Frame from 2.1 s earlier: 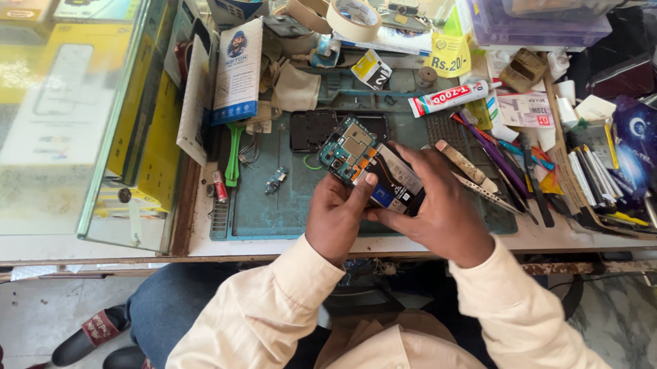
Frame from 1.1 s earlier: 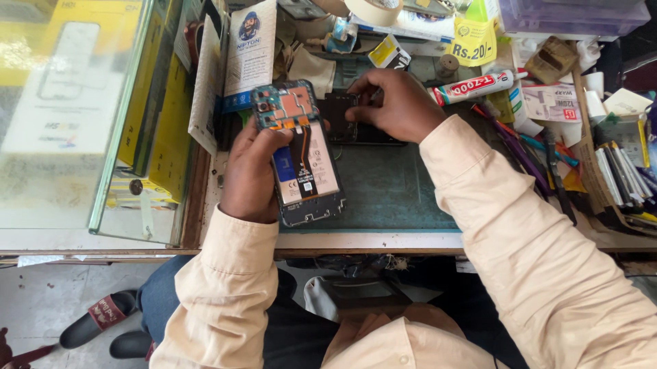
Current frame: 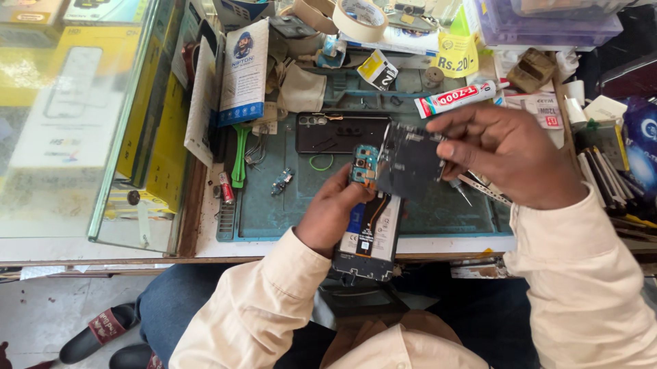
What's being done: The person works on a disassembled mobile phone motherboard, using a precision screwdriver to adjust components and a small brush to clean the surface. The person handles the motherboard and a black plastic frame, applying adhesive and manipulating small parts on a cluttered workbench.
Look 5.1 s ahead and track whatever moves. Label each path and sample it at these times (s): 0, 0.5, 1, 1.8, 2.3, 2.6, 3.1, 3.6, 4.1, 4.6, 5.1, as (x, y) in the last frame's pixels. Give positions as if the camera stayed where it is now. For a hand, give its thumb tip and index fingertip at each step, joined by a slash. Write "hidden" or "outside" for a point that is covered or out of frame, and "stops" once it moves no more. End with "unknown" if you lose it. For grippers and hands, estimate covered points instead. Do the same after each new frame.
opened mobile phone with exposed battery: (372, 213) (379, 216) (380, 218) (390, 223) (397, 213) (397, 211) (429, 196) (442, 204) (425, 193) (436, 221) (433, 229)
black plastic motherboard cover: (411, 161) (391, 179) (390, 181) (403, 190) (410, 177) (413, 177) (438, 192) (451, 200) (435, 183) (441, 187) (437, 192)
left hand: (368, 190)/(381, 171) (344, 165)/(392, 167) (354, 166)/(399, 175) (384, 184)/(398, 184) (383, 171)/(398, 163) (386, 171)/(400, 162) (426, 207)/(411, 191) (438, 212)/(424, 200) (421, 182)/(408, 179) (415, 185)/(429, 186) (419, 189)/(430, 189)
right hand: (446, 151)/(431, 131) (419, 169)/(405, 151) (411, 178)/(401, 156) (435, 179)/(420, 176) (437, 189)/(436, 184) (440, 189)/(432, 178) (449, 213)/(453, 180) (448, 209)/(456, 189) (440, 205)/(443, 182) (459, 208)/(453, 198) (450, 203)/(440, 197)

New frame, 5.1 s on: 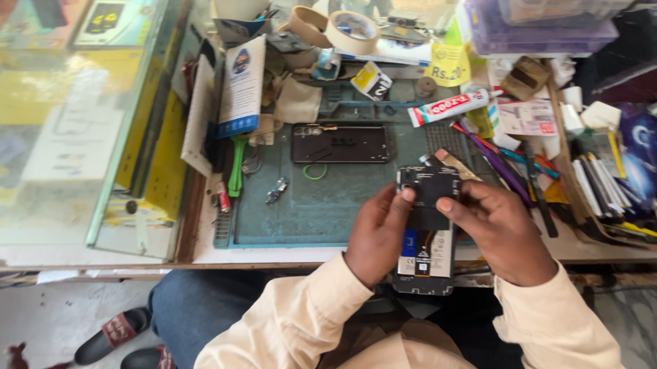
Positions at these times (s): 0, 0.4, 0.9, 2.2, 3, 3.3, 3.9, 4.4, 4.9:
opened mobile phone with exposed battery: (426, 231) (423, 227) (421, 209) (387, 203) stops
black plastic motherboard cover: (428, 195) (423, 192) (401, 179) (357, 198) stops
gray precision screwdriver: (432, 164) (432, 164) (432, 164) (432, 164) (438, 169) (436, 141) (402, 118) (398, 123) (410, 128)
left hand: (410, 191)/(423, 191) (413, 195)/(423, 187) (393, 184)/(397, 180) (348, 207)/(337, 180) (351, 207)/(337, 176) (350, 208)/(352, 178) (353, 207)/(352, 179) (353, 209)/(353, 180) (358, 196)/(354, 174)
right hand: (443, 205)/(435, 199) (449, 206)/(435, 193) (445, 218)/(435, 191) (403, 197)/(396, 174) (431, 180)/(436, 153) (434, 153)/(437, 140) (399, 126)/(402, 113) (395, 130)/(397, 118) (415, 126)/(417, 118)

